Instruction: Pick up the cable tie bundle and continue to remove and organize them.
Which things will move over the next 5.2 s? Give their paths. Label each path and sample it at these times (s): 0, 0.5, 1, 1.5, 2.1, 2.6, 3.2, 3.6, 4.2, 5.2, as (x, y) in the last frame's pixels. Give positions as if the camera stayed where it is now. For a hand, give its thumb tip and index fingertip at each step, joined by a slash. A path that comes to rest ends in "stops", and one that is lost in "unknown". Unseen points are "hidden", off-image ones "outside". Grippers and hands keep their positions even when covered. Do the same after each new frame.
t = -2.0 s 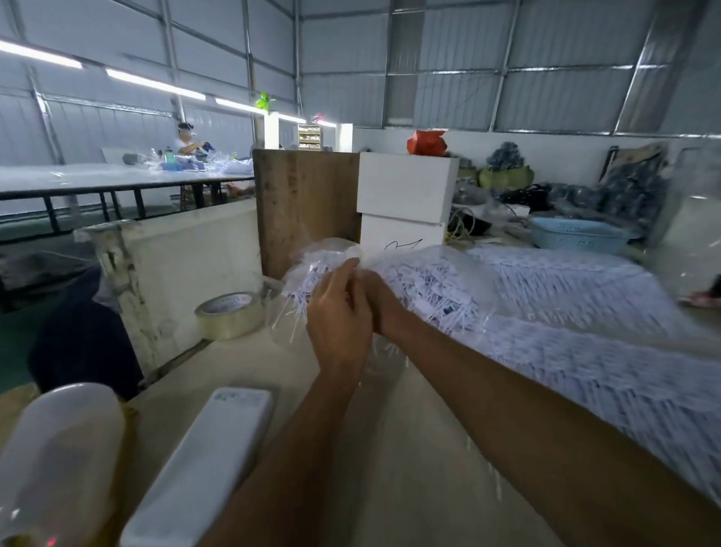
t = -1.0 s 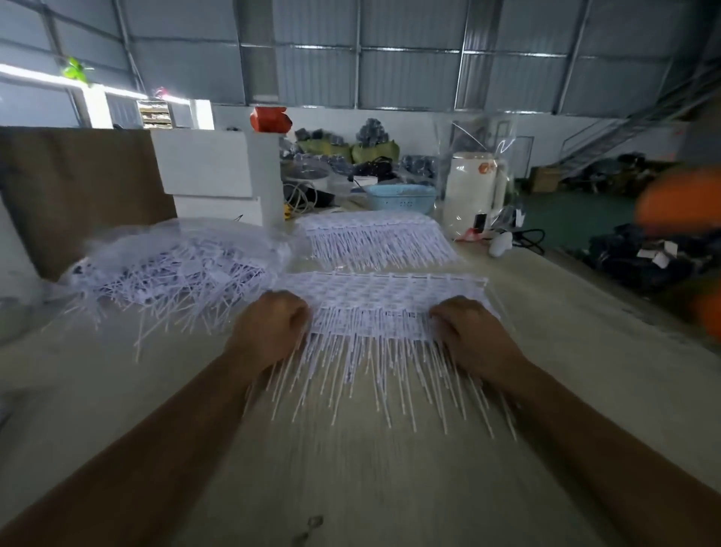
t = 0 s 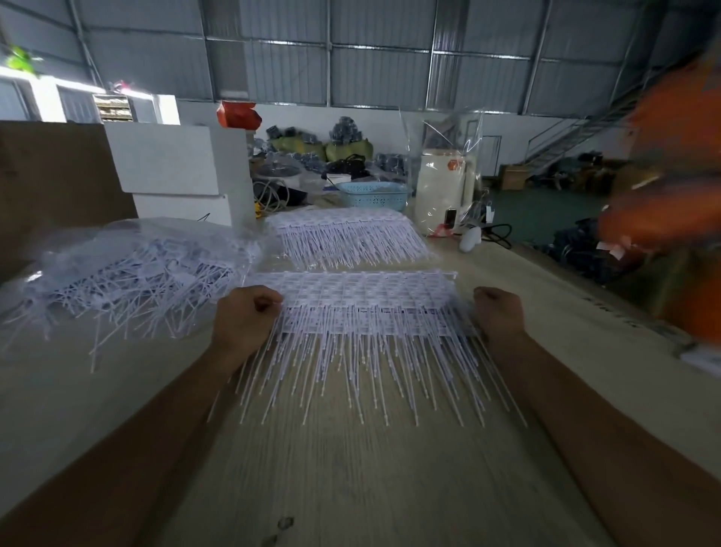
strip of joined white cable ties: hidden (388, 269) (301, 257) (218, 383) (249, 291) (241, 238) (303, 241) (336, 239) (367, 240) (277, 347)
left hand: (273, 305)/(280, 302) (275, 305)/(282, 302) (259, 249)/(279, 264) (296, 262)/(301, 254) (340, 263)/(359, 326) (358, 289)/(322, 325) (359, 313)/(337, 337) (372, 257)/(365, 284) (353, 255)/(349, 228) (336, 310)/(328, 303)
right hand: (480, 296)/(470, 299) (479, 290)/(460, 269) (389, 313)/(362, 308) (387, 308)/(370, 309) (403, 294)/(389, 274) (389, 277)/(377, 265) (389, 323)/(377, 249) (440, 251)/(402, 251) (447, 252)/(409, 253) (388, 327)/(382, 329)

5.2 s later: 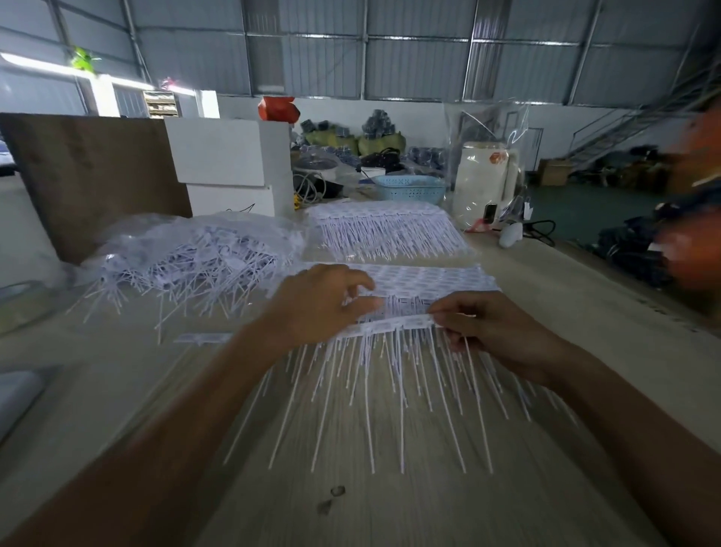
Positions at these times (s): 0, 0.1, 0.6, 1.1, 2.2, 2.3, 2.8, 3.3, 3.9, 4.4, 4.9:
strip of joined white cable ties: (327, 332) (316, 331) (304, 340) (304, 343) (303, 342) (300, 344) (306, 342) (301, 348) (295, 347) (294, 350) (290, 350)
bundle of loose white cable ties: hidden hidden hidden hidden hidden (462, 343) (458, 341) (460, 346) (458, 346) (462, 343) (449, 317)
left hand: (384, 298)/(375, 292) (420, 323)/(418, 302) (412, 325)/(412, 310) (416, 318)/(411, 335) (427, 331)/(426, 307) (427, 335)/(423, 307) (401, 333)/(414, 309) (407, 325)/(404, 313) (401, 316)/(403, 325) (399, 322)/(406, 313) (398, 311)/(402, 322)
right hand: (435, 318)/(429, 319) (432, 315)/(424, 315) (430, 312)/(431, 326) (432, 307)/(433, 321) (446, 303)/(431, 312) (439, 308)/(425, 320) (423, 312)/(424, 338) (423, 307)/(422, 332) (420, 313)/(424, 331) (427, 308)/(421, 281) (427, 304)/(410, 303)

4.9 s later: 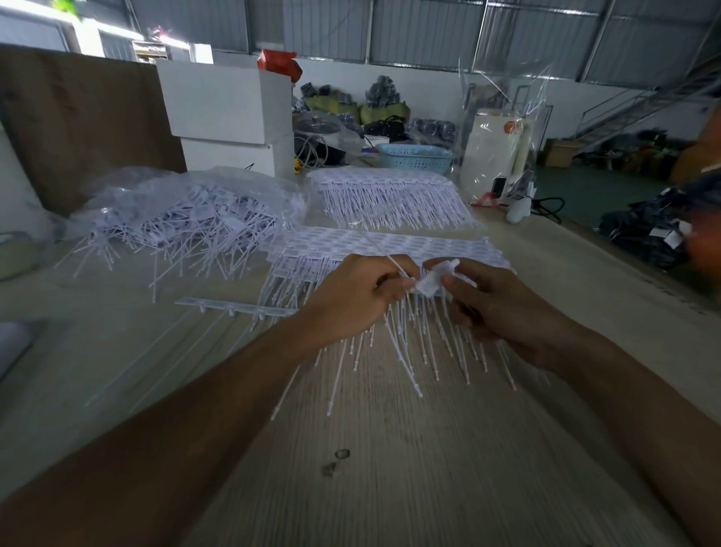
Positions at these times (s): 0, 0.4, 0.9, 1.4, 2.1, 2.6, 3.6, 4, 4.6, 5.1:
strip of joined white cable ties: (295, 312) (295, 311) (313, 311) (323, 300) (321, 302) (311, 310) (305, 302) (315, 304) (316, 299) (337, 302)
bundle of loose white cable ties: (464, 284) (459, 276) (452, 281) (464, 278) (462, 280) (463, 280) (462, 276) (441, 285) (445, 284) (461, 278)
left hand: (409, 277)/(413, 288) (413, 279)/(413, 265) (434, 303)/(419, 284) (410, 292)/(412, 279) (409, 288)/(412, 286) (408, 286)/(418, 269) (410, 287)/(409, 263) (421, 287)/(418, 275) (416, 286)/(412, 263) (398, 292)/(415, 256)
right hand: (441, 270)/(423, 268) (451, 268)/(435, 294) (423, 280)/(453, 308) (436, 268)/(429, 297) (433, 281)/(430, 301) (435, 273)/(435, 305) (442, 271)/(431, 292) (429, 283)/(415, 312) (423, 273)/(425, 308) (437, 276)/(445, 299)

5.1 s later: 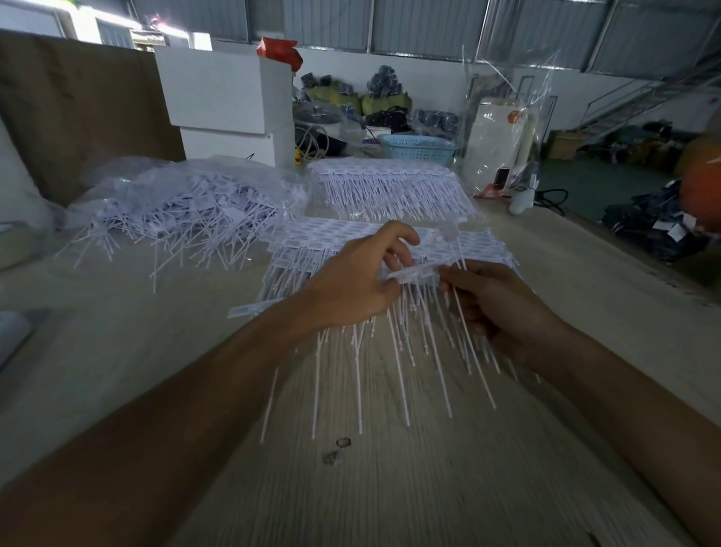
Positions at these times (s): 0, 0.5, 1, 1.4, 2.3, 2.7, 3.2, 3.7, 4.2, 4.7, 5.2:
strip of joined white cable ties: (338, 292) (334, 284) (332, 289) (332, 289) (324, 284) (328, 288) (338, 294) (346, 285) (351, 283) (353, 288) (352, 282)
bundle of loose white cable ties: (463, 268) (461, 264) (460, 265) (452, 267) (448, 270) (458, 269) (455, 275) (456, 274) (466, 268) stops
left hand: (399, 282)/(417, 246) (410, 271)/(409, 258) (407, 271)/(410, 284) (406, 278)/(415, 263) (392, 255)/(401, 244) (406, 272)/(416, 235) (393, 294)/(415, 248) (404, 288)/(397, 275) (411, 281)/(406, 270) (407, 272)/(409, 289) (406, 258)/(417, 243)
right hand: (439, 267)/(446, 289) (440, 260)/(435, 286) (442, 260)/(439, 287) (438, 264)/(432, 291) (433, 267)/(435, 299) (440, 261)/(429, 284) (426, 289)/(430, 295) (426, 270)/(423, 294) (437, 270)/(440, 289) (441, 263)/(447, 286) (440, 257)/(432, 283)

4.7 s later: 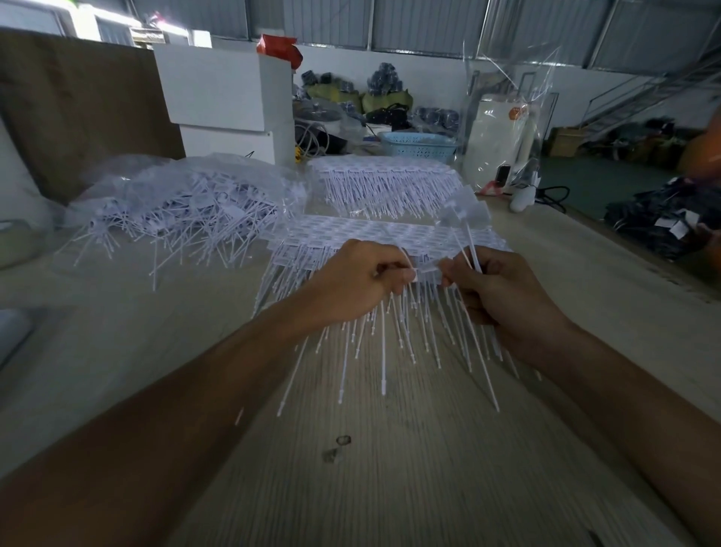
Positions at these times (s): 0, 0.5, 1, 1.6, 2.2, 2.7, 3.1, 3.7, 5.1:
strip of joined white cable ties: (355, 285) (353, 279) (350, 280) (351, 275) (361, 287) (384, 282) (383, 271) (369, 282) (391, 279)
bundle of loose white cable ties: (474, 263) (469, 260) (456, 266) (456, 264) (457, 271) (471, 262) (461, 266) (460, 266) (584, 211)
left hand: (409, 269)/(411, 286) (408, 254)/(419, 239) (393, 245)/(408, 260) (419, 272)/(407, 244) (429, 282)/(411, 241) (412, 288)/(409, 276) (414, 271)/(411, 263) (396, 254)/(404, 262) (430, 290)/(429, 269)
right hand: (443, 260)/(450, 283) (443, 254)/(434, 280) (437, 262)/(460, 289) (438, 259)/(430, 281) (431, 269)/(431, 295) (447, 260)/(446, 280) (438, 261)/(437, 292) (438, 257)/(433, 287) (554, 209)/(547, 212)

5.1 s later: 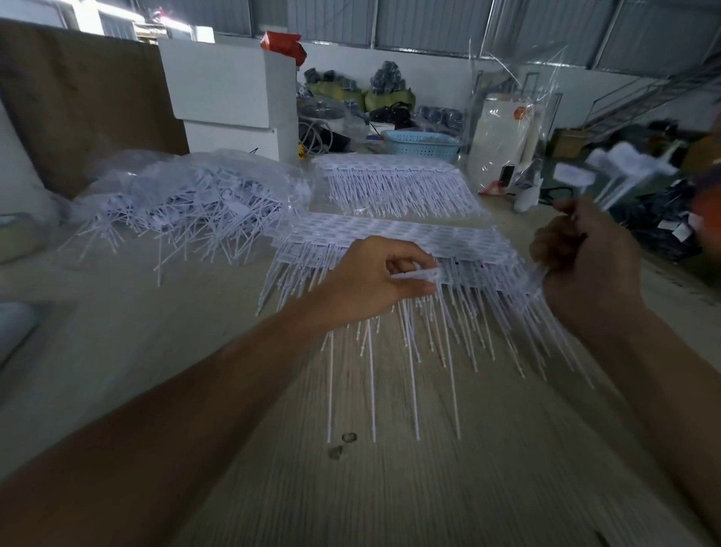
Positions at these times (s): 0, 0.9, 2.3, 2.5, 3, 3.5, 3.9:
strip of joined white cable ties: (397, 277) (395, 267) (398, 263) (398, 265) (391, 273) (388, 266) (381, 266)
bundle of loose white cable ties: (591, 212) (469, 253) (474, 255) (474, 257) (478, 253) (470, 262) (466, 265)
left hand: (435, 289)/(434, 268) (433, 273)/(415, 251) (415, 264)/(419, 259) (417, 267)/(419, 260) (415, 253)/(421, 261) (402, 241)/(412, 229) (395, 237)/(409, 229)
right hand: (561, 210)/(555, 212) (454, 249)/(442, 276) (452, 252)/(453, 288) (451, 254)/(452, 289) (456, 248)/(456, 286) (443, 258)/(430, 286) (439, 259)/(455, 295)

